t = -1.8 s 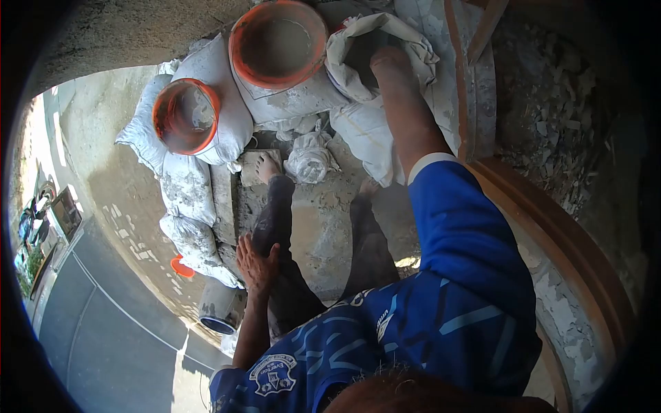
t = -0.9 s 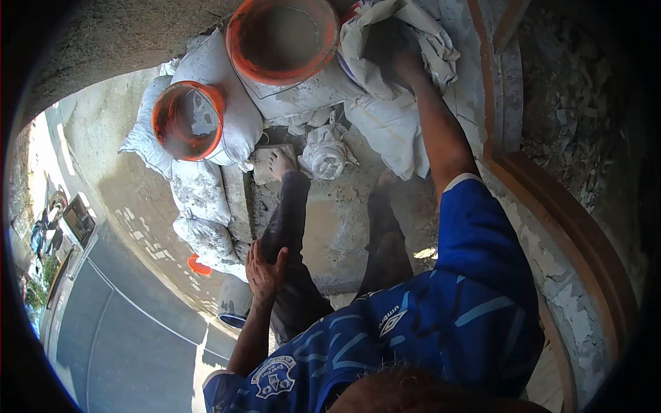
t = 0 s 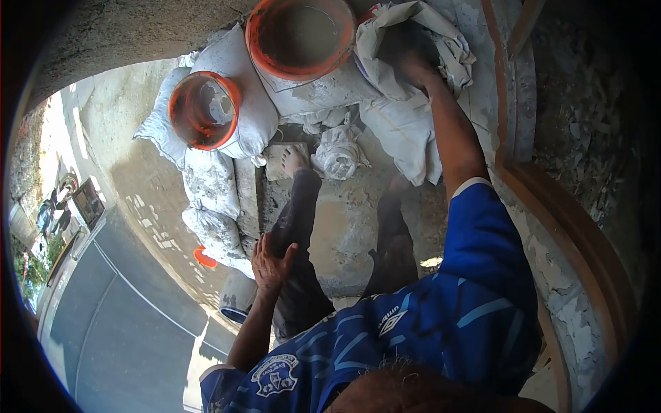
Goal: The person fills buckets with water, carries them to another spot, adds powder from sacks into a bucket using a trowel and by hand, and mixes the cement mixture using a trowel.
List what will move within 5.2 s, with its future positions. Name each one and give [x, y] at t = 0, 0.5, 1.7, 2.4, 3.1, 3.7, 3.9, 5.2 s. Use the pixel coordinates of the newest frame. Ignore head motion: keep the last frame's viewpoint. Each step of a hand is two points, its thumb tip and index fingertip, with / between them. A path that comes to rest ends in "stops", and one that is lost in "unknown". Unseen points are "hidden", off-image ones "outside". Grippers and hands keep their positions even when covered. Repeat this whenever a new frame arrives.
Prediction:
metal trowel with a wooden handle: hidden hidden [451, 67] [293, 25] hidden hidden hidden hidden
left hand: [295, 246]/[268, 234] [305, 249]/[276, 236] [310, 251]/[281, 240] [302, 252]/[275, 242] [298, 247]/[271, 236] [299, 243]/[271, 230] [301, 242]/[272, 229] [308, 244]/[278, 232]
right hand: [402, 62]/[404, 63] [401, 63]/[406, 63] [471, 106]/[471, 108] [332, 44]/[332, 34] [413, 51]/[416, 54] [420, 67]/[423, 67] [419, 66]/[423, 67] [408, 71]/[409, 73]

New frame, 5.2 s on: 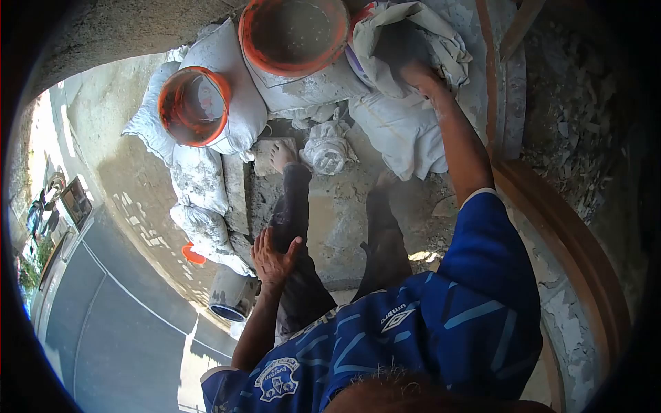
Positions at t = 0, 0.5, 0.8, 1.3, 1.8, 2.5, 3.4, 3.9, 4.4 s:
metal trowel with a wooden handle: hidden hidden [402, 58] [432, 75] [398, 45] [304, 30] hidden hidden hidden
left hand: [300, 240]/[269, 228] [304, 242]/[272, 230] [305, 243]/[275, 231] [307, 242]/[278, 233] [304, 244]/[271, 233] [291, 248]/[264, 238] [293, 240]/[264, 229] [284, 228]/[259, 218] [411, 82]/[403, 89]
right hand: [400, 69]/[401, 71] [400, 59]/[411, 71] [413, 69]/[421, 82] [454, 97]/[448, 104] [435, 72]/[429, 76] [325, 40]/[332, 32] [403, 47]/[406, 47] [419, 50]/[422, 50] [424, 51]/[427, 51]

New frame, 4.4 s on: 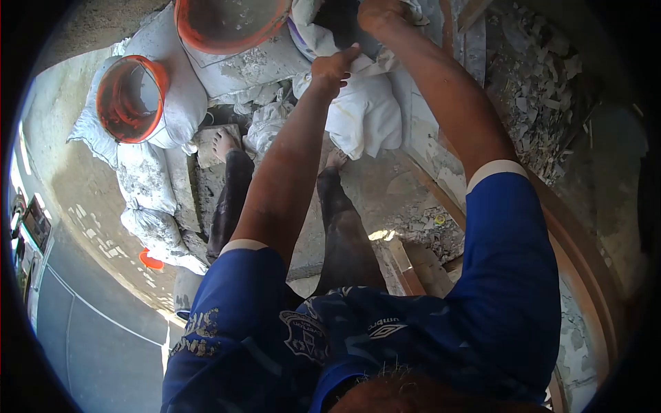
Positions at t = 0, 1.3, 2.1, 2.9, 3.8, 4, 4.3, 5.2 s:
left hand: [358, 50]/[350, 59] [331, 162]/[314, 147] [287, 146]/[268, 131] [294, 146]/[275, 128] [295, 146]/[276, 128] [302, 143]/[284, 125] [303, 144]/[286, 126] [315, 140]/[297, 119]
right hand: [375, 20]/[377, 20] [381, 55]/[381, 51] [387, 62]/[384, 58] [375, 68]/[375, 66] [381, 56]/[385, 57] [373, 59]/[377, 59] [368, 61]/[367, 60] [394, 36]/[400, 52]

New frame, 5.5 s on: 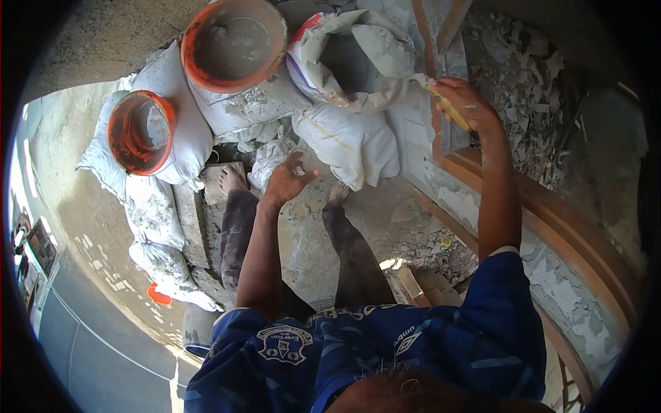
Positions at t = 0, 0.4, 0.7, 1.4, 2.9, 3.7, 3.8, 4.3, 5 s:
metal trowel with a wooden handle: [403, 66] [320, 27] [247, 41] [397, 78] hidden [397, 69] [396, 58] [249, 38] [392, 63]
left hand: [317, 173]/[299, 154] [301, 170]/[282, 151] [294, 171]/[275, 152] [299, 175]/[283, 158] [284, 174]/[269, 153] [306, 181]/[289, 160] [306, 181]/[289, 160] [297, 178]/[280, 159] [295, 175]/[280, 156]
right hand: [437, 88]/[431, 90] [361, 35]/[363, 44] [269, 48]/[281, 45] [415, 106]/[423, 101] [336, 65]/[349, 71] [433, 88]/[431, 94] [434, 75]/[431, 81] [270, 38]/[280, 31] [417, 87]/[426, 83]

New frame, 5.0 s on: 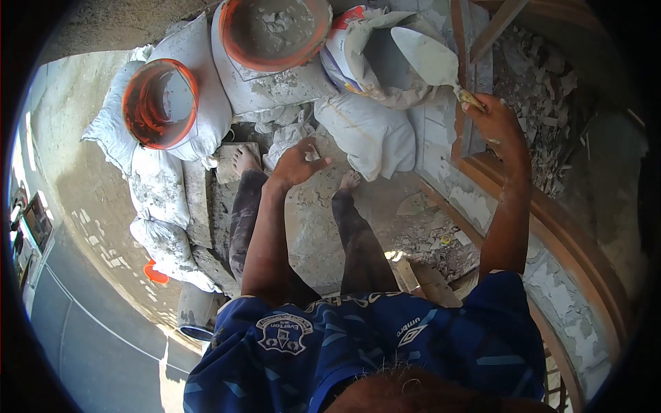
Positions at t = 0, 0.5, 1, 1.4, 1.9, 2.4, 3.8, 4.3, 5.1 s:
metal trowel with a wooden handle: [440, 70] hidden hidden hidden [400, 66] [444, 69] [408, 51] hidden hidden
left hand: [330, 161]/[313, 141] [312, 161]/[294, 141] [303, 156]/[287, 135] [315, 158]/[299, 134] [336, 167]/[318, 143] [338, 169]/[320, 147] [325, 159]/[309, 136] [306, 155]/[290, 134] [314, 155]/[297, 135]
right hand: [462, 96]/[467, 93] [382, 50]/[384, 48] [385, 65]/[385, 59] [381, 73]/[385, 71] [421, 87]/[418, 82] [472, 108]/[467, 98] [413, 67]/[416, 67] [388, 59]/[392, 56] [391, 50]/[394, 50]

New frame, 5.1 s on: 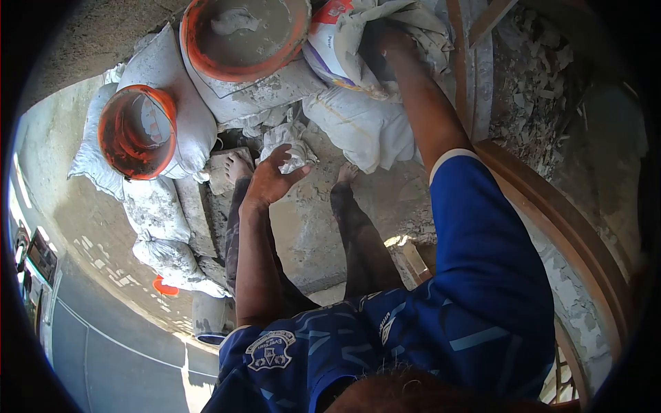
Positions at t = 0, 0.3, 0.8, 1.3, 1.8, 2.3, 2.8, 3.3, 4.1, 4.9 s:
metal trowel with a wooden handle: hidden hidden hidden hidden [391, 55] [449, 64] [261, 21] [237, 33] [217, 13] [272, 6]
left hand: [309, 171]/[287, 148] [303, 174]/[285, 151] [304, 177]/[284, 151] [327, 173]/[306, 146] [337, 174]/[316, 149] [335, 175]/[311, 150] [294, 161]/[271, 142] [225, 98]/[233, 90] [176, 110]/[210, 79] [176, 108]/[204, 80]
right hand: [381, 38]/[384, 37] [371, 44]/[373, 43] [372, 59]/[372, 56] [369, 57]/[375, 57] [402, 57]/[409, 66] [484, 87]/[477, 92] [290, 26]/[296, 21] [265, 35]/[268, 31] [247, 25]/[251, 22] [303, 11]/[299, 7]

